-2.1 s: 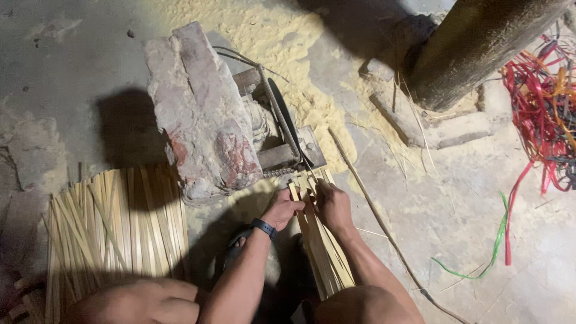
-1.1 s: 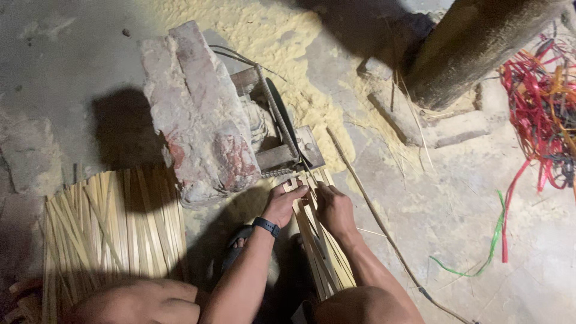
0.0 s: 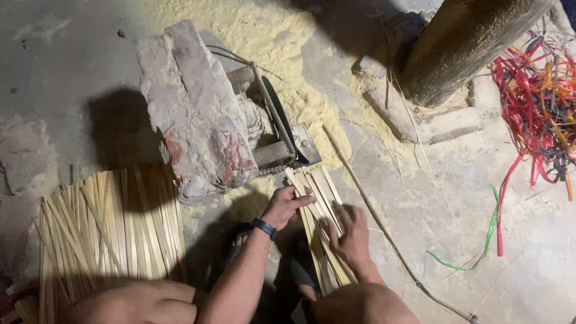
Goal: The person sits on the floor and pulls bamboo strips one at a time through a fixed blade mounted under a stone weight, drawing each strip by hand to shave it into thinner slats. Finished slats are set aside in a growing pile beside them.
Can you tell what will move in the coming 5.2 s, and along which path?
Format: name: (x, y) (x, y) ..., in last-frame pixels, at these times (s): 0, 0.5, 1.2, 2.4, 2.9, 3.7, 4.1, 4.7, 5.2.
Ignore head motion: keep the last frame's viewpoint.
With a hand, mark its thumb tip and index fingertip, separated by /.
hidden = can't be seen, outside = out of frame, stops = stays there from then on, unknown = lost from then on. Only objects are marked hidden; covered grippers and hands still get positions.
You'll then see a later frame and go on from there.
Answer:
bundle of long pale bamboo strips: (325, 241) (323, 244) (325, 244) (325, 243) (326, 247) (331, 249) (335, 244) (350, 255) (358, 263)
left hand: (312, 201)/(310, 194) (306, 200)/(306, 194) (303, 192)/(306, 185) (304, 188)/(301, 185) (299, 195)/(303, 190) (303, 189)/(307, 191) (314, 210)/(307, 210) (356, 211)/(354, 209) (361, 219)/(353, 219)
right hand: (331, 220)/(333, 204) (320, 200)/(320, 192) (321, 205)/(318, 192) (327, 214)/(327, 200) (314, 189)/(311, 182) (317, 196)/(314, 185) (334, 262)/(359, 231) (346, 273)/(363, 254) (346, 276)/(365, 260)

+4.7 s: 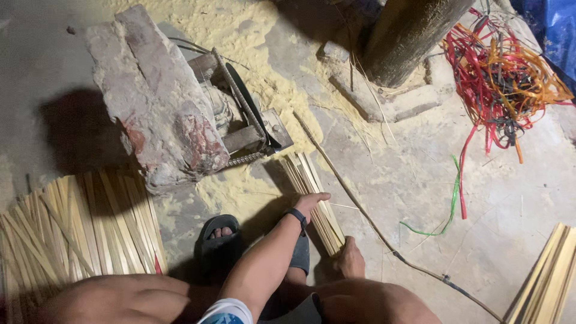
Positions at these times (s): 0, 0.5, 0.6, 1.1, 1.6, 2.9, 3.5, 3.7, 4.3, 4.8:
bundle of long pale bamboo strips: (331, 236) (339, 242) (350, 239) (372, 181) (372, 98) (375, 208) (392, 227) (389, 248) (332, 201) (343, 274)
left hand: (333, 193)/(332, 192) (339, 200)/(332, 201) (350, 197)/(343, 197) (381, 248)/(373, 198) (392, 131)/(387, 125) (293, 206)/(299, 193) (310, 216)/(327, 172) (319, 207)/(319, 172) (309, 110)/(318, 92) (313, 173)/(316, 159)
right hand: (328, 252)/(343, 233) (329, 256)/(346, 238) (339, 253)/(356, 234) (356, 192)/(363, 166) (355, 32)/outside (450, 199)/(444, 198) (421, 240)/(416, 229) (415, 263)/(410, 250) (390, 296)/(386, 282) outside/(373, 317)

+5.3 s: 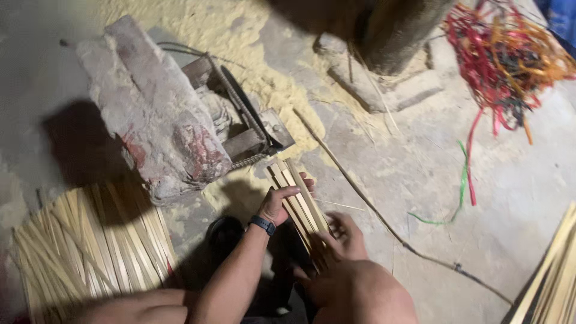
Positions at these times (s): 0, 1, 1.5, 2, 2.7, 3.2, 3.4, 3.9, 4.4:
bundle of long pale bamboo strips: (320, 248) (306, 236) stops
left hand: (296, 189)/(303, 176) (286, 188)/(287, 183) (289, 186)/(290, 184) (285, 190)/(288, 182) (287, 185)/(289, 182) (287, 188)/(285, 180) (286, 185)/(286, 185) (287, 185)/(291, 183) (283, 186)/(283, 184)
right hand: (318, 229)/(325, 219) (297, 187)/(296, 173) (316, 208)/(317, 195) (300, 180)/(297, 168) (309, 211)/(310, 200) (299, 175)/(296, 172) (294, 169)/(293, 166) (310, 197)/(308, 192) (292, 171)/(290, 162)

